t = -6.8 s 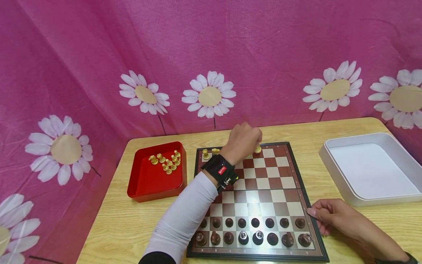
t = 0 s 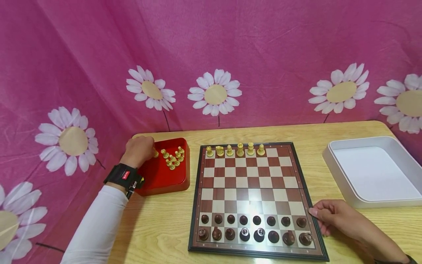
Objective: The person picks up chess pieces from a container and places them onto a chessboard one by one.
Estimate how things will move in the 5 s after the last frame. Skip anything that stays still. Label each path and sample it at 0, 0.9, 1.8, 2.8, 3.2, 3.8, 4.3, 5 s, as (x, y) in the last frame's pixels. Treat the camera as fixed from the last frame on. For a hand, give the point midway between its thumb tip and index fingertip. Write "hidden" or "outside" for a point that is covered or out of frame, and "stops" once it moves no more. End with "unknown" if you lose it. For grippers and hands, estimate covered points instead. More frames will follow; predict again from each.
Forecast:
white chess knight: (156, 153) (167, 145) (205, 137) (240, 137) (253, 136) (267, 142) (274, 142) (275, 149)
left hand: (159, 151) (169, 142) (199, 132) (233, 132) (245, 132) (260, 137) (269, 140) (270, 142)

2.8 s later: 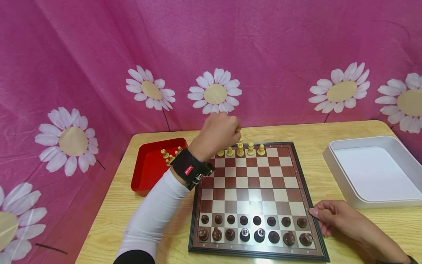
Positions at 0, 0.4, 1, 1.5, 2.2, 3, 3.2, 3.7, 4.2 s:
white chess knight: (240, 137) (253, 136) (267, 142) (274, 142) (274, 149) stops
left hand: (233, 132) (245, 132) (260, 137) (269, 139) (270, 142) (271, 146) stops

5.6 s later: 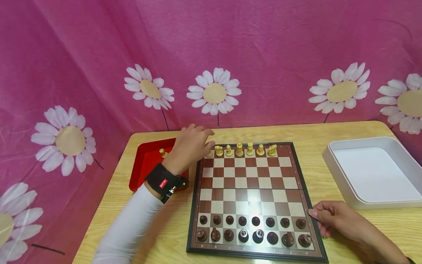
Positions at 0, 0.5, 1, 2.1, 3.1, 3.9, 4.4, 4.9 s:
white chess rook: (164, 153) hidden hidden (164, 154) (160, 150) (167, 142) (181, 138) (204, 133)
left hand: (216, 139) (195, 140) (178, 142) (169, 150) (165, 145) (171, 138) (184, 133) (205, 129)

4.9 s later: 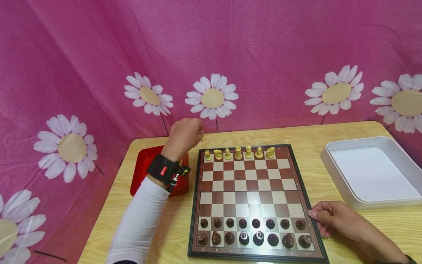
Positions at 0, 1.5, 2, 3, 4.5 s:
white chess rook: (202, 137) hidden (275, 144) (282, 151) (281, 151)
left hand: (203, 133) (259, 132) (276, 136) (278, 146) (272, 136)

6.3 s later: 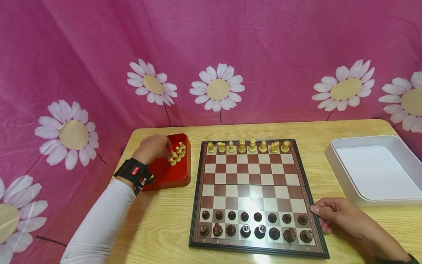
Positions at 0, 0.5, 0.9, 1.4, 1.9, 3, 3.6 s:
white chess pawn: (169, 158) (170, 159) (170, 159) (168, 155) (166, 150) hidden (208, 153)

